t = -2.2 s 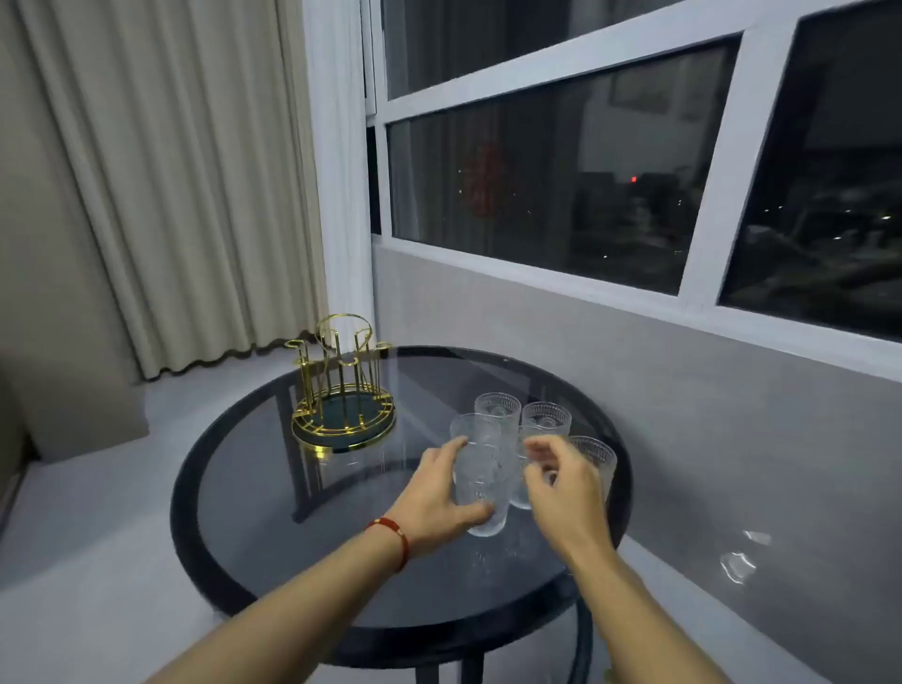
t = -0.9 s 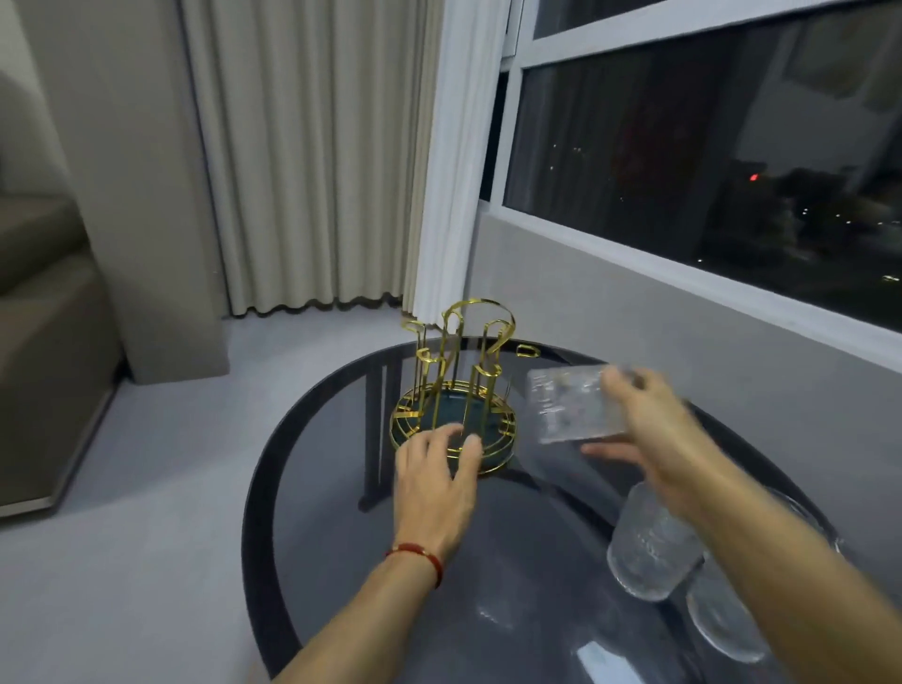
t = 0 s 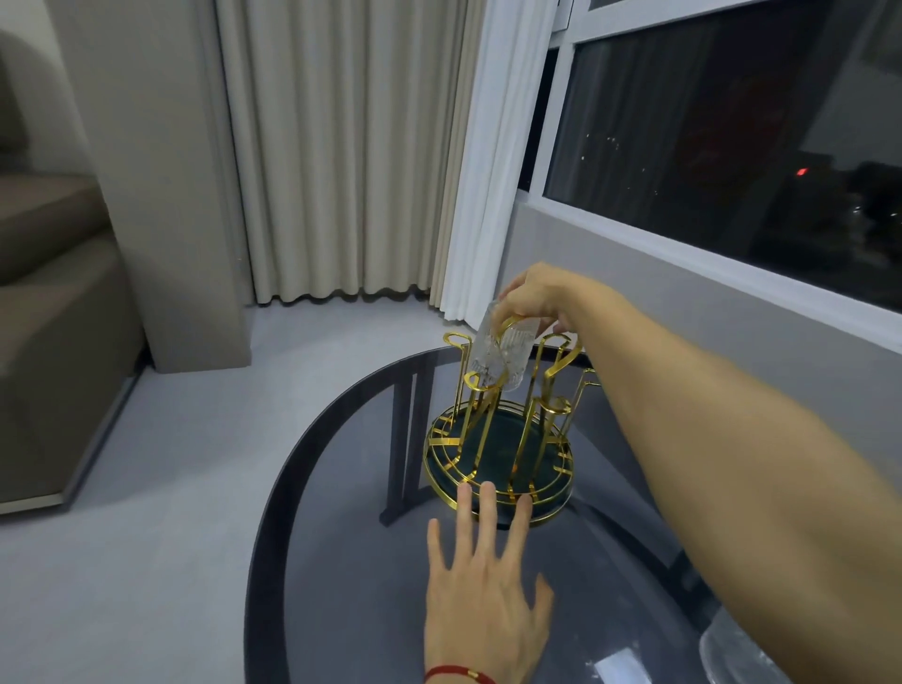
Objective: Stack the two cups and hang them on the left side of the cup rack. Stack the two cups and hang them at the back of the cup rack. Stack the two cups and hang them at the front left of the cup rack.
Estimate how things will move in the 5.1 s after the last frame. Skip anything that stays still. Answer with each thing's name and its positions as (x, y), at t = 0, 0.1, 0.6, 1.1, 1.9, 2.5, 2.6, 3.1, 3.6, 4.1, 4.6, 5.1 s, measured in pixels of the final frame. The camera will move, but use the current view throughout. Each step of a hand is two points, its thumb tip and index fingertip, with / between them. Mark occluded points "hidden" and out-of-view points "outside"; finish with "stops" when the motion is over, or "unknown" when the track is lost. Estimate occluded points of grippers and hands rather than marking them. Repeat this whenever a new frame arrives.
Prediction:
clear ribbed glass cup: (815, 670) (815, 670) (815, 670) (815, 670) (676, 623) (694, 517) (731, 440) (589, 320) (557, 363) (553, 370) stops
left hand: (550, 572)/(528, 486) (552, 572)/(529, 488) (544, 571)/(526, 488) (648, 643)/(616, 529) (718, 587)/(622, 516) (533, 555)/(511, 487) (535, 552)/(515, 480) (536, 550)/(514, 476) (536, 554)/(514, 485) (529, 553)/(511, 484) (640, 629)/(628, 549) outside/(894, 615)
right hand: (488, 330)/(500, 314) (491, 336)/(499, 324) (504, 304)/(513, 306) outside outside/(725, 635) (687, 512)/(737, 449) (741, 431)/(800, 389) (590, 294)/(616, 261) (557, 347)/(544, 326) (588, 320)/(572, 331) outside/(817, 614) outside

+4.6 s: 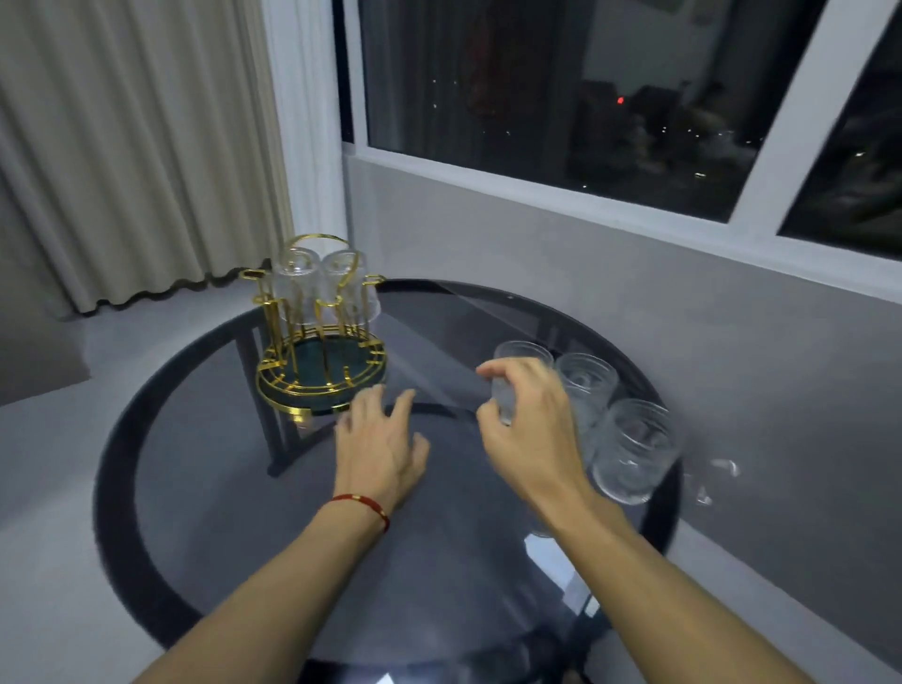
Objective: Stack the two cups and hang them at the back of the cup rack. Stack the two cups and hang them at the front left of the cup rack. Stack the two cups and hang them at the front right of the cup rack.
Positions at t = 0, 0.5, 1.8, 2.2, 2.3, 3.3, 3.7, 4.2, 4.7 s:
clear ribbed glass cup: hidden (571, 438) (321, 314) (219, 240) (230, 252) (260, 303) stops
clear ribbed glass cup: (634, 450) (634, 450) (634, 450) (634, 450) (634, 450) (634, 450) (634, 450) (635, 448) (538, 465)
left hand: (417, 435)/(407, 391) (605, 443)/(544, 370) (331, 429)/(318, 379) (328, 428)/(315, 380) (328, 428)/(316, 380) (331, 434)/(321, 386) (444, 440)/(439, 390) (531, 465)/(525, 411) (561, 473)/(520, 406)
right hand: (495, 406)/(480, 374) (650, 419)/(662, 385) (335, 295)/(347, 270) (192, 215)/(211, 177) (201, 233)/(216, 193) (300, 337)/(284, 304) (526, 436)/(512, 397) (605, 458)/(666, 421) (521, 505)/(521, 432)

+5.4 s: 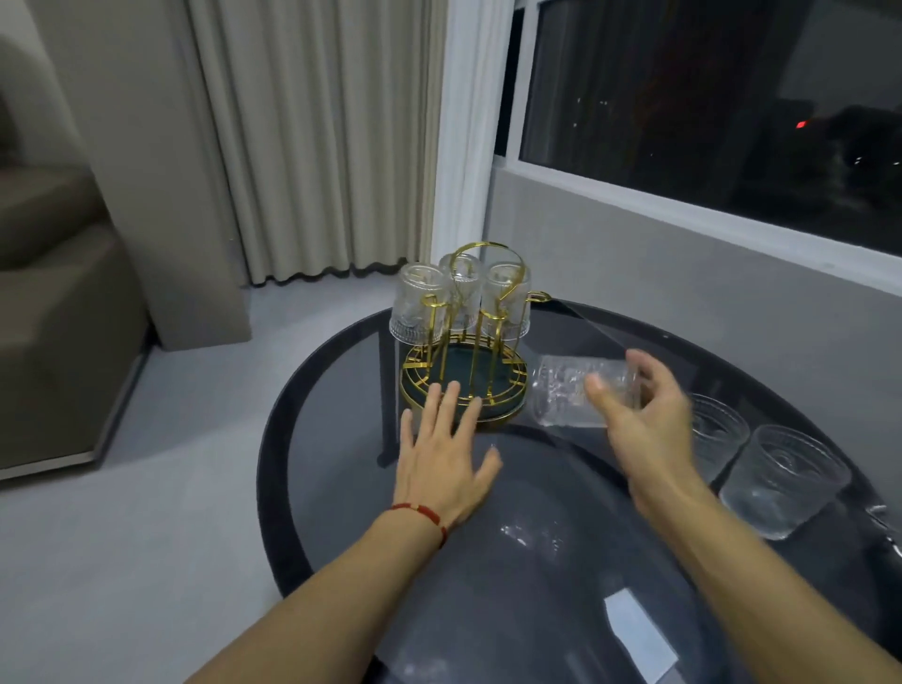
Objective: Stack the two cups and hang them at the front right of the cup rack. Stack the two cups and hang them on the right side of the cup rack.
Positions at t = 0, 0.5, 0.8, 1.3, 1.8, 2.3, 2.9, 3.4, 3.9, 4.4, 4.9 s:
clear ribbed glass cup: (585, 392) (550, 294) (527, 314) (527, 326) stops
clear ribbed glass cup: (782, 481) (782, 481) (782, 481) (782, 481) (782, 481) (782, 481) (847, 527) (607, 446) (496, 320) (431, 307) (434, 332)
left hand: (495, 439)/(476, 388) (492, 453)/(476, 395) (491, 454)/(477, 396) (492, 454)/(477, 398) (568, 487)/(580, 435) (659, 512)/(689, 473) (681, 502)/(690, 466) (624, 416)/(563, 386) (478, 444)/(469, 409) stops
right hand: (585, 379)/(623, 348) (536, 278)/(585, 245) (507, 308)/(541, 257) (523, 338)/(537, 277) (676, 480)/(678, 430) (747, 514)/(850, 469) (826, 554)/(860, 506) (630, 470)/(615, 443) (495, 332)/(522, 263) (413, 298)/(437, 243) (426, 317)/(456, 288)

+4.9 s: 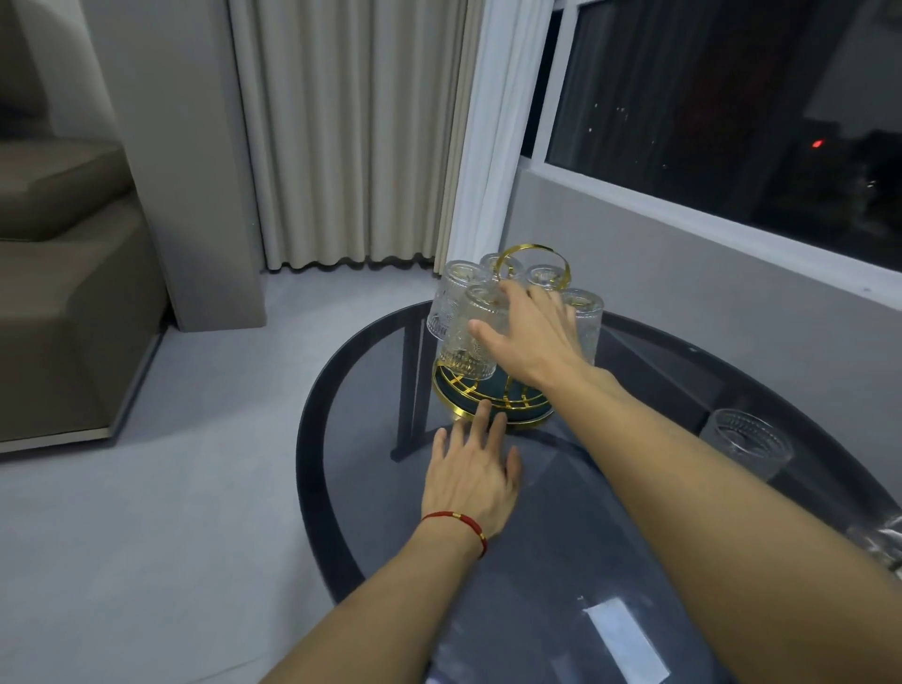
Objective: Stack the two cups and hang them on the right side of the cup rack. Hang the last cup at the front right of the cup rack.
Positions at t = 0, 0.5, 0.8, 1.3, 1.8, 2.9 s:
clear ribbed glass cup: (743, 448) (743, 448) (741, 464) (682, 475) (624, 459) (533, 337)
left hand: (513, 446)/(500, 410) (546, 470)/(549, 419) (608, 483)/(611, 428) (676, 488)/(624, 419) (642, 427)/(592, 383) (526, 462)/(502, 400)
right hand: (473, 317)/(501, 289) (736, 512)/(744, 473) (697, 496)/(776, 472) (646, 487)/(686, 444) (656, 459)/(609, 453) (513, 310)/(530, 281)

